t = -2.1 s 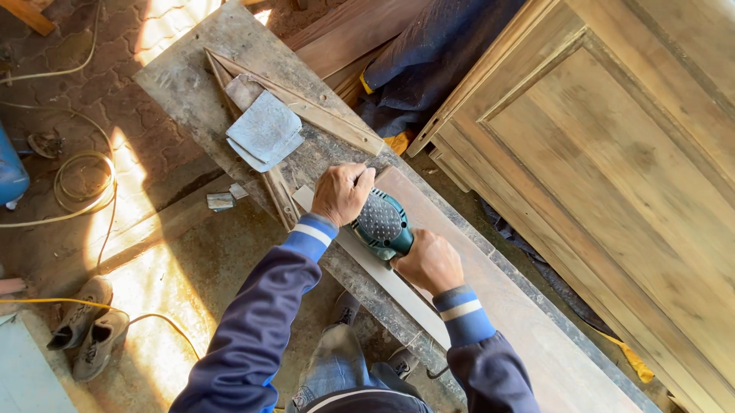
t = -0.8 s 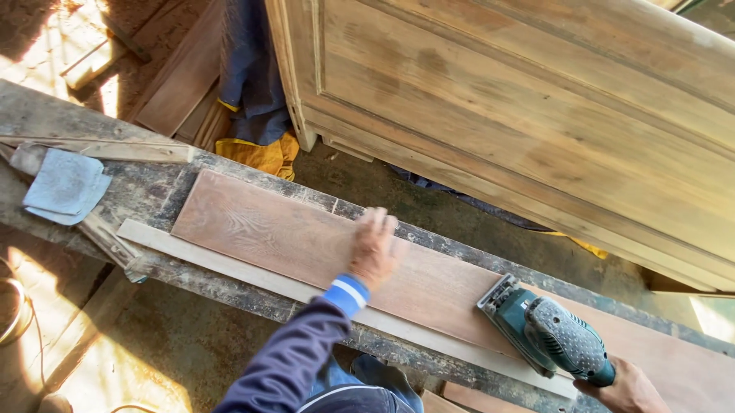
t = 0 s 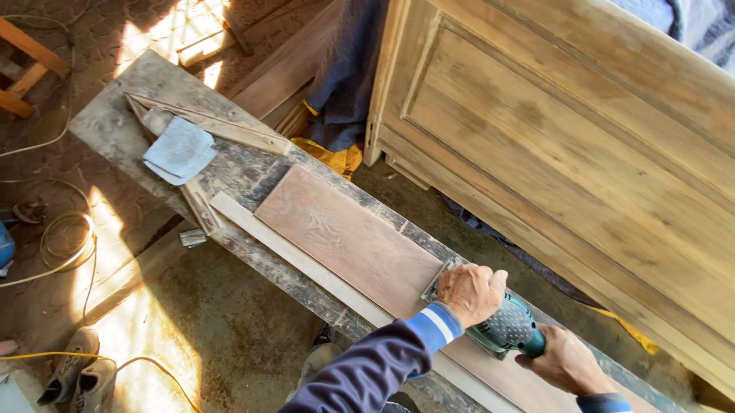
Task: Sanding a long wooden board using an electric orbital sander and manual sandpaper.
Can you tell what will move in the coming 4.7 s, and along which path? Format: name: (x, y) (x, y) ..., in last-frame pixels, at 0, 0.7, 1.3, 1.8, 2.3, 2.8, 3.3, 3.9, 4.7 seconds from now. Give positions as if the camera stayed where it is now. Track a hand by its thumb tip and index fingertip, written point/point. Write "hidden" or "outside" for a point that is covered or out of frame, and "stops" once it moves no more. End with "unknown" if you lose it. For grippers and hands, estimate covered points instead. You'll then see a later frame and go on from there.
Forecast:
teal electric orbital sander: (501, 322) (387, 228) (327, 169) (312, 166) (284, 181) (260, 202) (301, 183) (322, 174) (331, 192)
left hand: (506, 270)/(490, 287) (373, 172)/(372, 189) (311, 116)/(318, 130) (299, 113)/(305, 128) (267, 131)/(271, 146) (245, 154)/(249, 172) (290, 132)/(290, 154) (316, 121)/(318, 136) (319, 140)/(318, 162)
right hand: (521, 361)/(532, 348) (408, 259)/(414, 247) (343, 204)/(352, 192) (329, 200)/(338, 189) (302, 215)/(312, 203) (275, 233)/(287, 220) (318, 217)/(328, 205) (335, 207)/(346, 199) (348, 225)/(356, 215)

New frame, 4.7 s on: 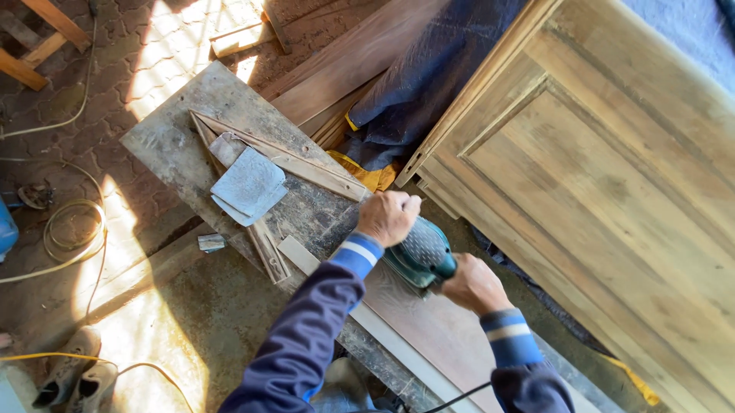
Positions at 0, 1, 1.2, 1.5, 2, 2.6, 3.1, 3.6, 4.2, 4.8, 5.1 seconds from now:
teal electric orbital sander: (419, 251) (381, 235) (368, 237) (380, 261) (361, 268) (427, 316) outside outside (486, 326) (395, 225) (387, 222)
left hand: (415, 197)/(407, 217) (373, 183)/(369, 201) (359, 184)/(357, 196) (370, 208)/(366, 222) (352, 217)/(342, 238) (417, 263)/(406, 284) (568, 411)/(537, 410) outside (497, 292)/(476, 298) (400, 187)/(388, 194) (391, 182)/(380, 187)
right hand: (435, 289)/(440, 277) (406, 269)/(405, 257) (384, 275)/(397, 264) (396, 298)/(403, 284) (379, 307)/(386, 294) (440, 353)/(446, 339) outside unknown

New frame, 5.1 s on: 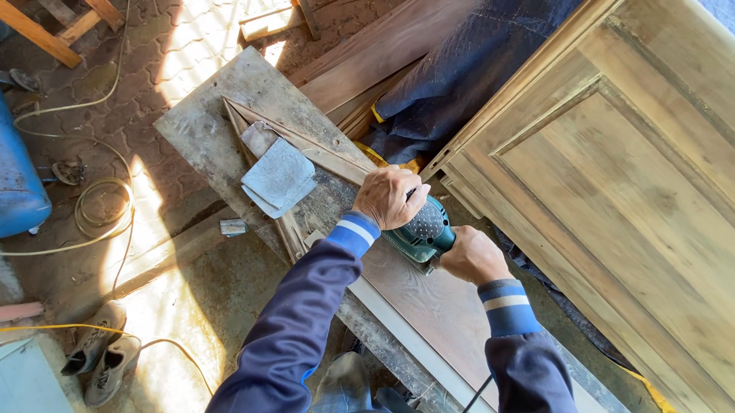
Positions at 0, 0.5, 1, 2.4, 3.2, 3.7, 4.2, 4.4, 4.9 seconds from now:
teal electric orbital sander: (420, 228) (413, 250) (402, 272) (486, 385) outside outside outside outside outside
left hand: (428, 188)/(415, 193) (417, 211)/(404, 217) (404, 234)/(392, 241) (489, 350)/(482, 348) outside outside outside outside outside
right hand: (435, 264)/(442, 251) (428, 284)/(438, 273) (422, 305)/(425, 292) outside outside outside outside outside outside

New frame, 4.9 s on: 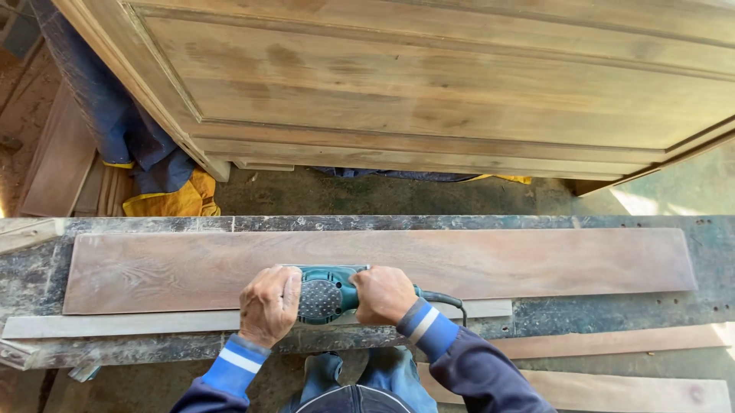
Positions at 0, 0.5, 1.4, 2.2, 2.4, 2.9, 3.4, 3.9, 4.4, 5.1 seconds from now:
teal electric orbital sander: (323, 296) (482, 258) (503, 233) (310, 232) (264, 234) (160, 234) (101, 226) (73, 254) (84, 289) (74, 286)
left hand: (297, 272)/(298, 275) (468, 233)/(461, 246) (489, 198)/(478, 218) (275, 197)/(276, 214) (225, 198)/(230, 214) (113, 197)/(127, 209) (36, 184)/(61, 196) outside/(28, 228) (9, 259)/(40, 265) outside/(34, 264)
right hand: (375, 301)/(367, 295) (512, 277)/(498, 261) (530, 252)/(528, 238) (342, 245)/(340, 228) (294, 246)/(293, 229) (195, 249)/(200, 234) (137, 239)/(150, 231) (118, 266)/(131, 251) (128, 299)/(136, 285) (118, 298)/(130, 281)

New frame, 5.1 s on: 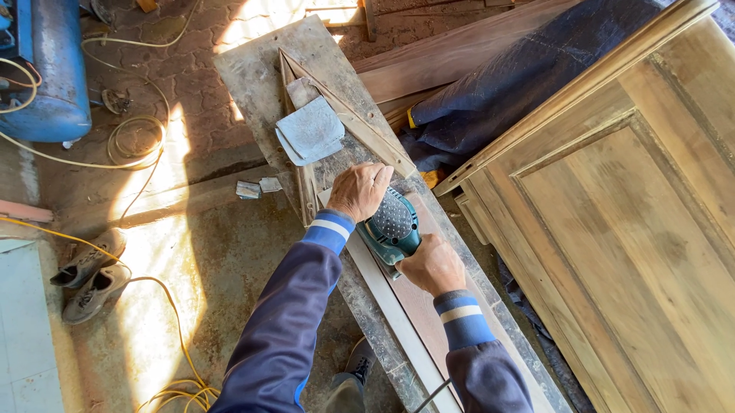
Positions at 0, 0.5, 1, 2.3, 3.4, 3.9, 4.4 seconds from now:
teal electric orbital sander: (389, 225) (416, 222) (440, 213) (440, 300) outside outside outside
left hand: (390, 165)/(382, 181) (421, 161)/(414, 174) (448, 155)/(441, 163) (439, 243)/(429, 257) outside outside outside
right hand: (403, 265)/(413, 258) (425, 261)/(438, 255) (453, 251)/(459, 250) (453, 341)/(463, 328) unknown

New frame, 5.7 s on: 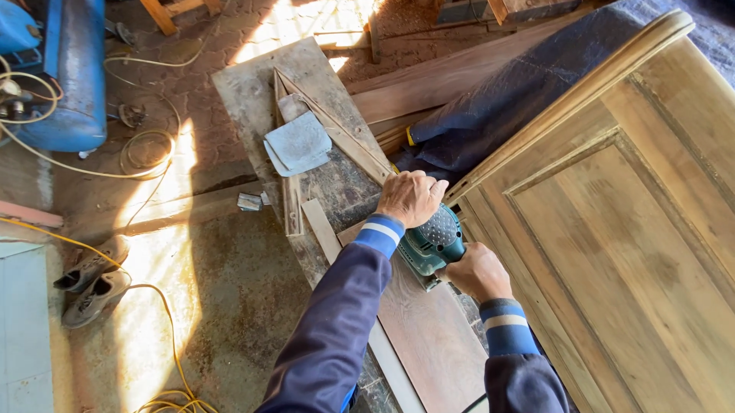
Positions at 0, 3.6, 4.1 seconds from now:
teal electric orbital sander: (432, 239) outside outside
right hand: (440, 277)/(454, 270) outside outside

